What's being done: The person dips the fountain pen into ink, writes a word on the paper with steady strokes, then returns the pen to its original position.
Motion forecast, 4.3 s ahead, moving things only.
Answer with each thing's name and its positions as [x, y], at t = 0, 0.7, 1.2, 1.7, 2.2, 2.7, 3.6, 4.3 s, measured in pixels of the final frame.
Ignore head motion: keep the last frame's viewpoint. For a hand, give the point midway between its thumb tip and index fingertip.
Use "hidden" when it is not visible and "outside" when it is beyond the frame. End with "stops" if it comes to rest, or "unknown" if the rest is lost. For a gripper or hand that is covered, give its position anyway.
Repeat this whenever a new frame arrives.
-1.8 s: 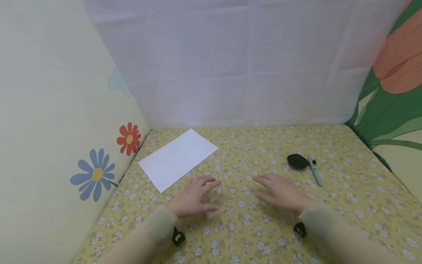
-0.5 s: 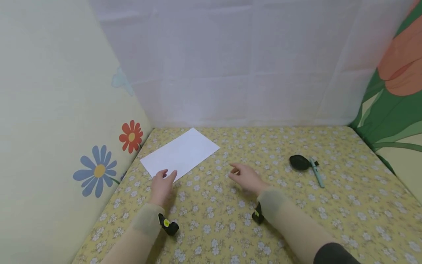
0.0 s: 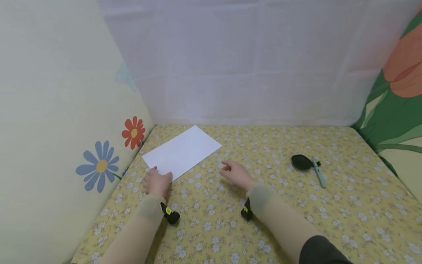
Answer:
white sheet of paper: [182, 155] [187, 155] [195, 157] [197, 158] [199, 160] [203, 161] [221, 163] [233, 166]
left hand: [155, 171] [155, 170] [158, 168] [160, 168] [160, 168] [166, 170] [187, 175] [201, 178]
right hand: [213, 166] [215, 165] [224, 162] [226, 162] [225, 164] [229, 166] [248, 172] [262, 178]

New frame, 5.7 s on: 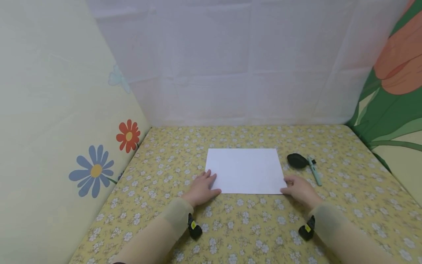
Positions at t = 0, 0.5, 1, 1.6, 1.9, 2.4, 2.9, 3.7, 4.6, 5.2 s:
right hand: [276, 185] [277, 186] [278, 186] [278, 186] [278, 187] [288, 180] [302, 167] [306, 170] [307, 169] [301, 166]

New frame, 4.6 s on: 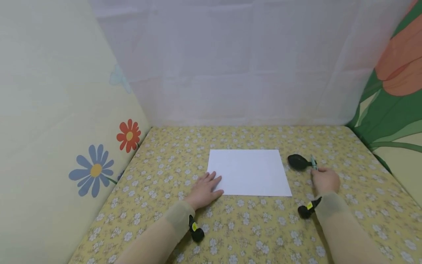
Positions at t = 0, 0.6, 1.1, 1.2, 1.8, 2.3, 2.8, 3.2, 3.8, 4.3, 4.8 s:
mint green fountain pen: [315, 167] [312, 165] [307, 165] [307, 165] [308, 166] [308, 163] [309, 161] [308, 158] [308, 157] [309, 160] [312, 161]
right hand: [308, 170] [301, 167] [299, 168] [299, 168] [300, 169] [300, 164] [299, 161] [298, 158] stops

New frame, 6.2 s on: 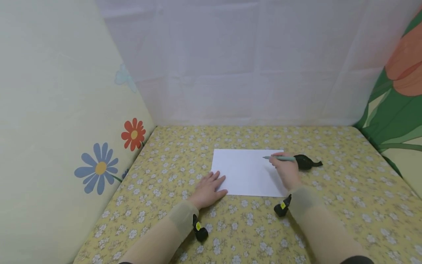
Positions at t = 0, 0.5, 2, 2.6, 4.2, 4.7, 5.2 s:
mint green fountain pen: [280, 158] [263, 161] [256, 165] [259, 165] [271, 165] stops
right hand: [263, 157] [247, 162] [240, 167] [244, 167] [255, 166] stops

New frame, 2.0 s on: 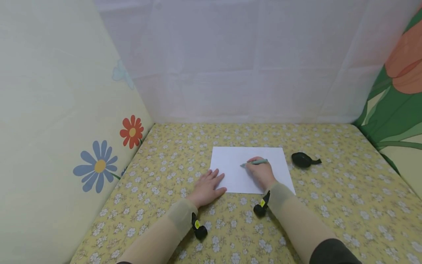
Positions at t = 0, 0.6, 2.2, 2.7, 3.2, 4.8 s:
mint green fountain pen: [255, 163] [258, 163] [270, 163] [272, 163] [269, 161] [261, 158]
right hand: [239, 165] [243, 165] [254, 164] [255, 164] [253, 162] [245, 159]

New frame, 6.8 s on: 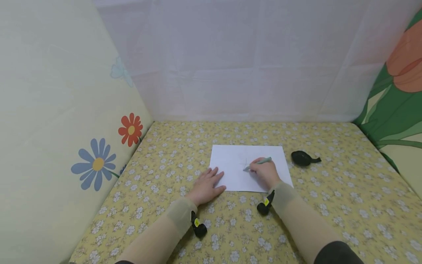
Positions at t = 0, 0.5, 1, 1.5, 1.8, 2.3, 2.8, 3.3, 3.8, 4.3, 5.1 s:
mint green fountain pen: [258, 164] [256, 167] [255, 167] [254, 168] [257, 166] [261, 162] [263, 161] [263, 162] [263, 163] [264, 164] [268, 165]
right hand: [243, 166] [241, 169] [240, 171] [240, 171] [241, 168] [245, 163] [247, 162] [247, 163] [247, 164] [249, 165] [252, 168]

